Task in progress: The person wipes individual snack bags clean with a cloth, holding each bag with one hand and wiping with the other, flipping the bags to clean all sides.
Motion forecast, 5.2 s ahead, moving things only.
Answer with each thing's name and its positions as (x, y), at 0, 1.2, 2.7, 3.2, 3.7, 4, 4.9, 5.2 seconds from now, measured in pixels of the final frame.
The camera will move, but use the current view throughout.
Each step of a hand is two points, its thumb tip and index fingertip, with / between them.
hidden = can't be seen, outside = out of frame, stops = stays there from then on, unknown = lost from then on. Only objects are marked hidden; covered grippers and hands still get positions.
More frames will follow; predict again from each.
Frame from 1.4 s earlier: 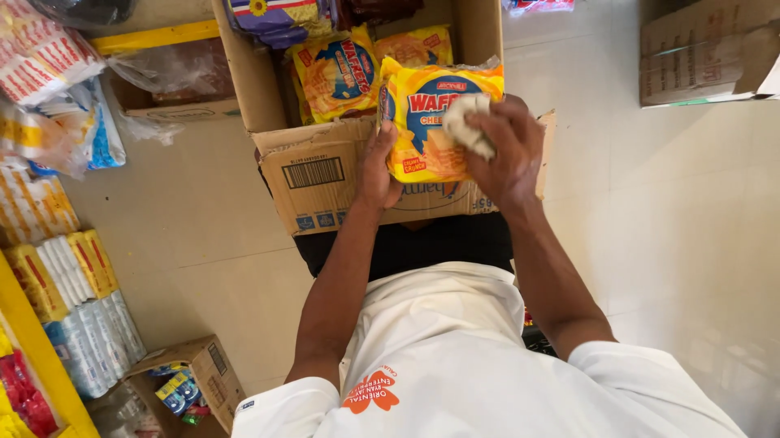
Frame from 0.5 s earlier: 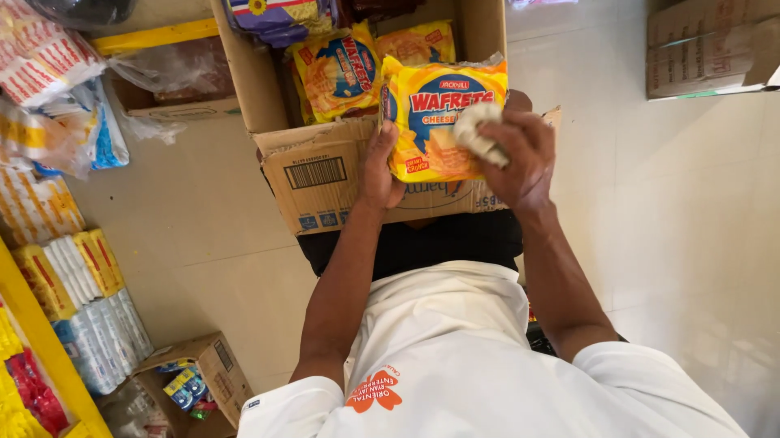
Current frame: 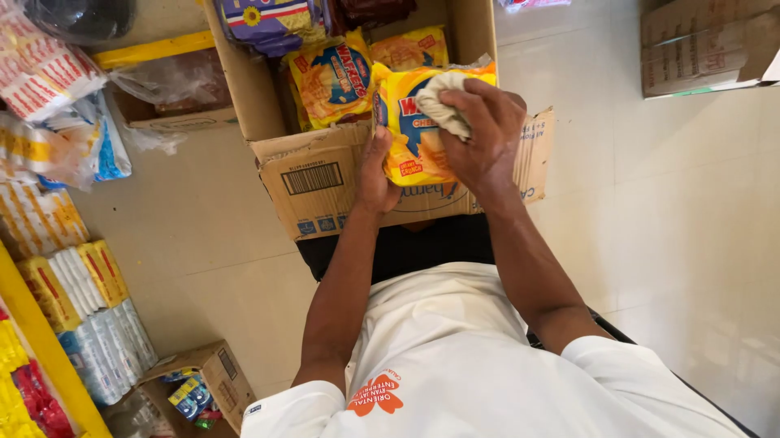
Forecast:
yellow Wafrets snack bag: (434, 122) (438, 124) (489, 151) (478, 153) (474, 145) (494, 134) (421, 133) (417, 133)
off-white wiping cloth: (444, 103) (490, 148) hidden hidden hidden hidden (400, 177) (423, 95)
left hand: (381, 129)/(401, 110) (381, 139)/(400, 117) (454, 175)/(419, 111) (465, 270)/(423, 213) outside/(491, 437) (453, 207)/(425, 146) (344, 145)/(398, 118) (351, 151)/(395, 120)
right hand: (443, 117)/(448, 96) (484, 160)/(500, 143) (521, 142)/(488, 115) (541, 192)/(512, 166) (530, 138)/(488, 103) (538, 139)/(495, 98) (417, 198)/(402, 177) (432, 116)/(431, 85)

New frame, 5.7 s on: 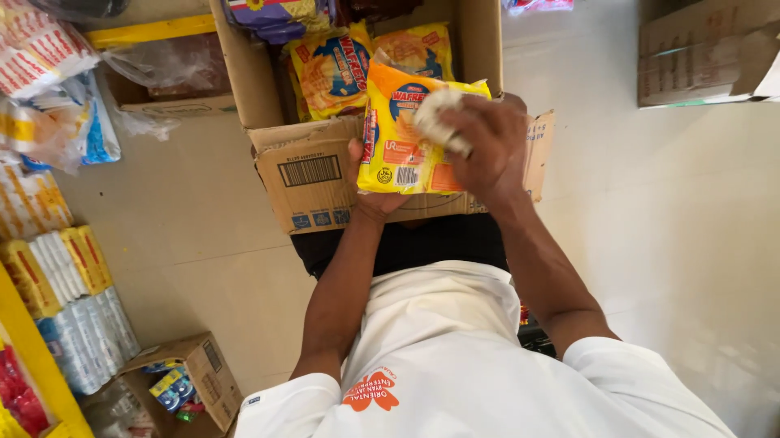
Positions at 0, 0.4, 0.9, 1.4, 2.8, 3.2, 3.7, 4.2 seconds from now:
off-white wiping cloth: (440, 119) (386, 169) (473, 102) (443, 185) (372, 151) (465, 127) (404, 169) (461, 98)
left hand: (350, 140)/(405, 112) (347, 137)/(403, 115) (355, 139)/(402, 108) (352, 135)/(400, 108) (346, 135)/(391, 118) (356, 138)/(403, 111) (343, 133)/(412, 111) (356, 147)/(404, 119)
right hand: (451, 140)/(446, 118) (400, 192)/(386, 167) (471, 114)/(483, 93) (453, 204)/(445, 184) (392, 175)/(376, 148) (460, 153)/(465, 127) (416, 185)/(412, 164) (453, 119)/(461, 96)

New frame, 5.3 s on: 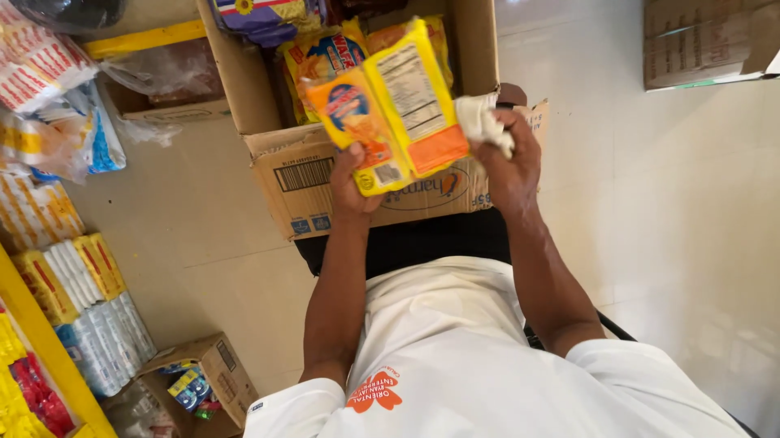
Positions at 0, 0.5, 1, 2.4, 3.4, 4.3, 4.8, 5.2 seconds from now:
yellow Wafrets snack bag: (388, 114) (431, 166) (431, 173) (410, 157) (393, 159) (455, 146) (412, 156) (408, 141)
off-white wiping cloth: (484, 124) (516, 90) (460, 135) (496, 118) (491, 119) (531, 130) (477, 150) (497, 120)
left hand: (357, 149)/(365, 116) (405, 198)/(398, 152) (411, 203)/(402, 150) (378, 197)/(373, 155) (360, 196)/(360, 157) (406, 161)/(362, 118) (380, 165)/(398, 114) (351, 155)/(385, 132)
right hand: (478, 138)/(488, 118) (513, 101)/(540, 81) (446, 155)/(458, 132) (487, 137)/(493, 106) (524, 101)/(493, 86) (502, 161)/(493, 114) (486, 159)/(480, 119) (526, 118)/(514, 95)

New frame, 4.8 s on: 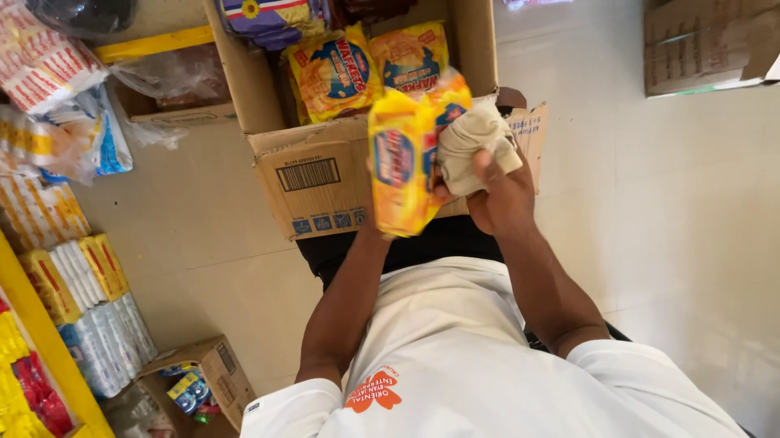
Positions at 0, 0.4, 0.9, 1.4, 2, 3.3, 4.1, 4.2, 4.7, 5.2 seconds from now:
yellow Wafrets snack bag: (412, 156) (409, 143) (416, 150) (422, 146) (420, 123) (418, 123) (421, 124) (422, 124) (419, 125) (424, 140)
off-white wiping cloth: (475, 148) (496, 121) (449, 126) (481, 120) (416, 138) (394, 117) (451, 156) (456, 135) (484, 87) (500, 119)
left hand: (380, 164)/(399, 115) (353, 156)/(386, 134) (371, 164)/(402, 138) (381, 161)/(407, 146) (383, 155)/(407, 127) (385, 159)/(404, 130) (395, 158)/(410, 129) (395, 158)/(408, 133) (392, 158)/(403, 125) (383, 168)/(402, 133)
right hand: (484, 157)/(478, 119) (524, 118)/(512, 96) (432, 148)/(460, 108) (521, 101)/(487, 87) (417, 160)/(411, 146) (412, 135)/(391, 121) (445, 173)/(447, 152) (457, 150)/(457, 130) (471, 97)/(487, 74) (489, 137)/(494, 112)

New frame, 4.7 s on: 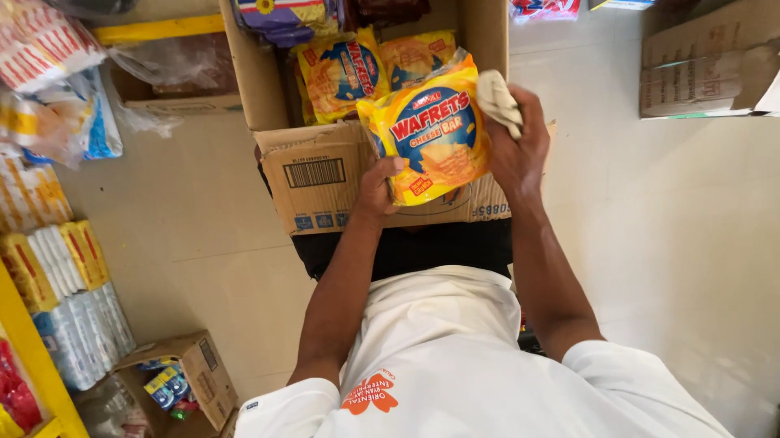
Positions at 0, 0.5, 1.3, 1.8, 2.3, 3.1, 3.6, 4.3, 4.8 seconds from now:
yellow Wafrets snack bag: (428, 133) (432, 148) (440, 128) (435, 118) (437, 125) (433, 127) (438, 136) (442, 159) (445, 160)
off-white wiping cloth: (497, 101) (509, 133) (402, 196) (477, 165) (473, 175) (385, 170) (465, 113) (452, 125) (448, 145)
left hand: (399, 165)/(412, 132) (390, 173)/(410, 139) (393, 142)/(421, 128) (390, 132)/(410, 104) (372, 124)/(412, 103) (358, 117)/(413, 127) (415, 171)/(424, 128) (426, 178)/(413, 134) (430, 187)/(420, 144)
right hand: (484, 109)/(502, 89) (497, 150)/(504, 125) (410, 215)/(398, 196) (463, 169)/(477, 167) (455, 183)/(476, 179) (407, 181)/(385, 169) (459, 123)/(465, 110) (454, 141)/(456, 117) (450, 158)/(448, 142)

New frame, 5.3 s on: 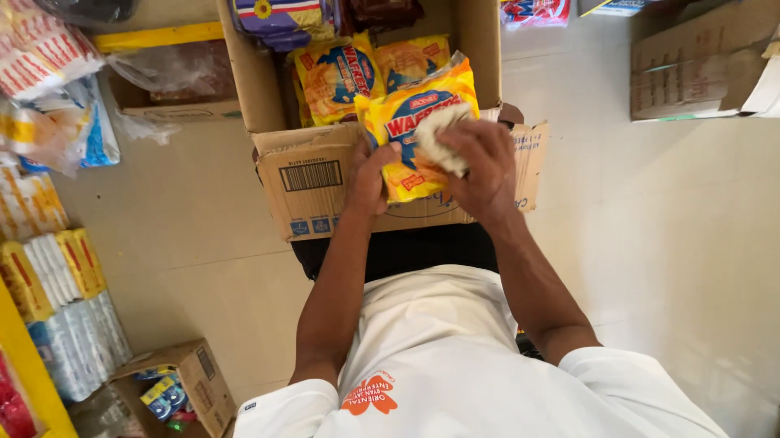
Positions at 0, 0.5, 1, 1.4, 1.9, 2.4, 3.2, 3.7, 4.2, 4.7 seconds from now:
yellow Wafrets snack bag: (424, 131) (421, 129) (423, 128) (426, 118) stops
off-white wiping cloth: (441, 136) (441, 117) (466, 118) (417, 154) (407, 151) (422, 106) (433, 94) (463, 128) (419, 145) (453, 95)
left hand: (395, 147)/(393, 124) (391, 136)/(395, 123) (387, 125)/(395, 107) (386, 112)/(395, 96) stops
right hand: (450, 153)/(447, 132) (444, 130)/(446, 111) (470, 139)/(469, 116) (425, 175)/(416, 162) (419, 167)/(411, 153) (425, 127)/(427, 103) (435, 111)/(441, 83) (451, 144)/(461, 125) (424, 165)/(419, 138) (455, 109)/(456, 85)

